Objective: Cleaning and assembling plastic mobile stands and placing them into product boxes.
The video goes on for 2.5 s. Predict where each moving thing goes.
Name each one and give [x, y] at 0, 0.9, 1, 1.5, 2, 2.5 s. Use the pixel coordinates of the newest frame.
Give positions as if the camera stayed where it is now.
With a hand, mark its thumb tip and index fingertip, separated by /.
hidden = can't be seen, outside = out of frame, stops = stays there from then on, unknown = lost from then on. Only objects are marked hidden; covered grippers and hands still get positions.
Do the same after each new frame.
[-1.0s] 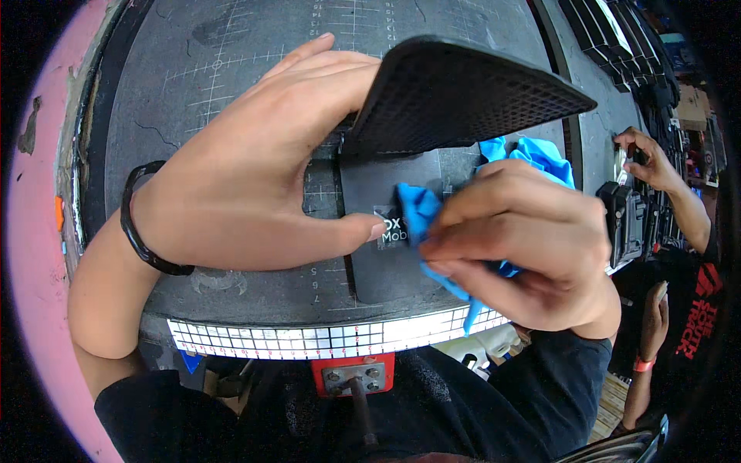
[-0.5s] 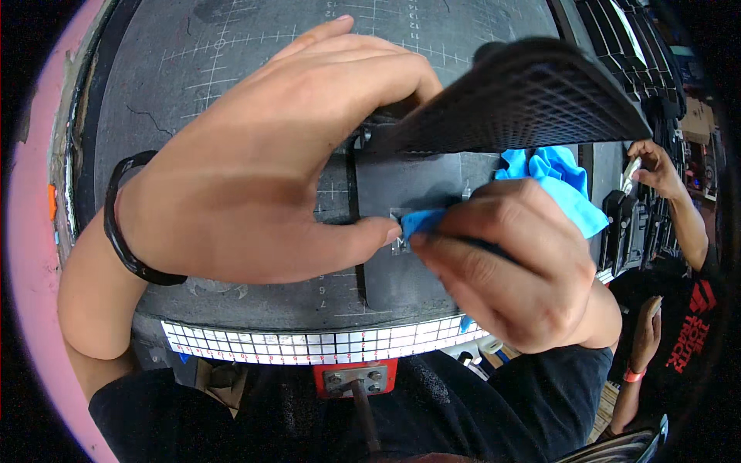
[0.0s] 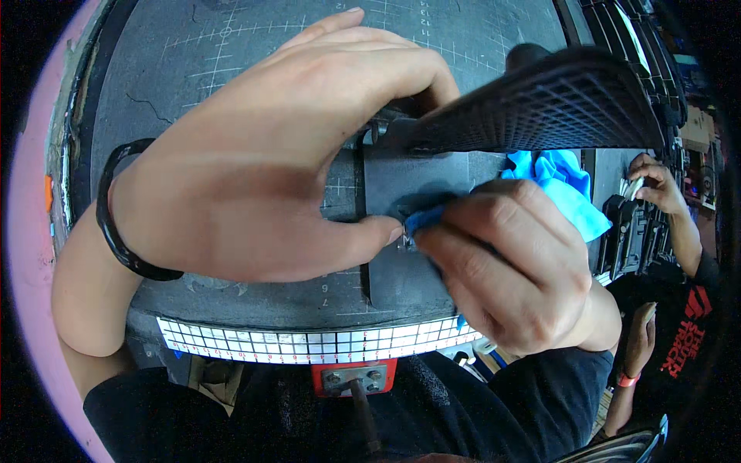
blue cleaning cloth: [428, 218] [438, 201] [435, 217] [440, 214] [449, 207] [421, 198]
left hand: [360, 235]/[422, 131] [362, 220]/[425, 125] [409, 244]/[503, 133] [380, 227]/[450, 115] [367, 212]/[433, 122] [316, 212]/[407, 77]
right hand: [453, 256]/[439, 226] [463, 237]/[448, 211] [457, 253]/[441, 229] [462, 252]/[452, 222] [471, 233]/[459, 215] [448, 255]/[452, 232]

